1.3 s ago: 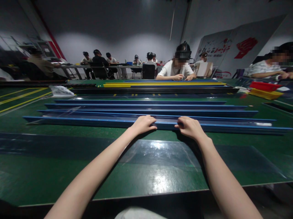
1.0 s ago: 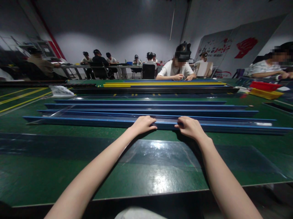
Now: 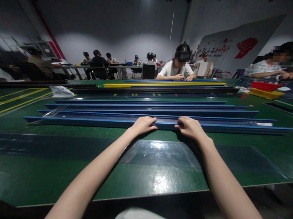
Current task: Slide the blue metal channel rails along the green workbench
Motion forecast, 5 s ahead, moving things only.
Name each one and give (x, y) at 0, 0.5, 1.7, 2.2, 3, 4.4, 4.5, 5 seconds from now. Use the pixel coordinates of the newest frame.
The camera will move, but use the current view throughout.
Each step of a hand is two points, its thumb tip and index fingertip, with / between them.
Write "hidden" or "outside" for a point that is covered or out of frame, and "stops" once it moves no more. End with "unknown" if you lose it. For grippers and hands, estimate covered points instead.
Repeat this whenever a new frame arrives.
right hand: (177, 125)/(180, 126) (177, 125)/(179, 126) (169, 128)/(170, 125) (168, 128)/(168, 124) (168, 128)/(168, 123) (174, 124)/(176, 126) (176, 124)/(178, 126) (174, 125)/(178, 126)

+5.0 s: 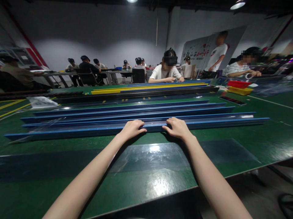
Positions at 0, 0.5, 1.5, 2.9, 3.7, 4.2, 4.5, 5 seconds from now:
long blue metal channel rail: (149, 127) (151, 126) (155, 125) (157, 126) stops
right hand: (163, 126)/(167, 127) (158, 127)/(161, 128) (162, 127)/(165, 127) (157, 127)/(162, 127) (161, 127)/(166, 127) (160, 127)/(160, 126) stops

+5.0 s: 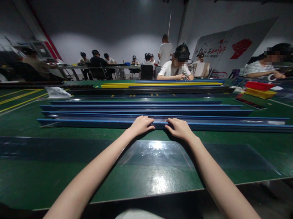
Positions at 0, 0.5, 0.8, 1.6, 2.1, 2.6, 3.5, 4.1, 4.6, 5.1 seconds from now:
left hand: (155, 128)/(154, 123) (155, 128)/(153, 123) (155, 128)/(154, 123) (155, 128)/(151, 123) (155, 128)/(150, 124) (156, 128)/(150, 125) (155, 128)/(150, 125) (151, 122)/(149, 125) (145, 118)/(145, 121) (142, 119)/(142, 122)
right hand: (166, 126)/(166, 123) (166, 126)/(166, 122) (166, 126)/(166, 122) (167, 126)/(167, 125) (167, 126)/(167, 125) (167, 126)/(168, 127) (167, 126)/(168, 127) (165, 125)/(166, 124) (157, 120)/(162, 124) (156, 117)/(159, 122)

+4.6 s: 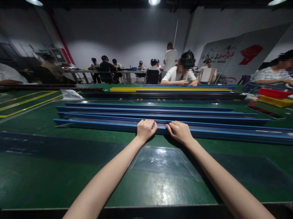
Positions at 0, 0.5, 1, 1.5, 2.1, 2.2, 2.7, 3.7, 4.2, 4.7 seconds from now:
left hand: (155, 123)/(154, 126) (151, 124)/(151, 127) (154, 125)/(152, 129) (155, 128)/(151, 129) (157, 133)/(151, 129) stops
right hand: (167, 125)/(171, 130) (165, 122)/(168, 127) (167, 122)/(169, 127) (171, 122)/(172, 128) (178, 123)/(179, 129) (177, 123)/(179, 129) (173, 123)/(175, 129) (167, 132)/(167, 130) stops

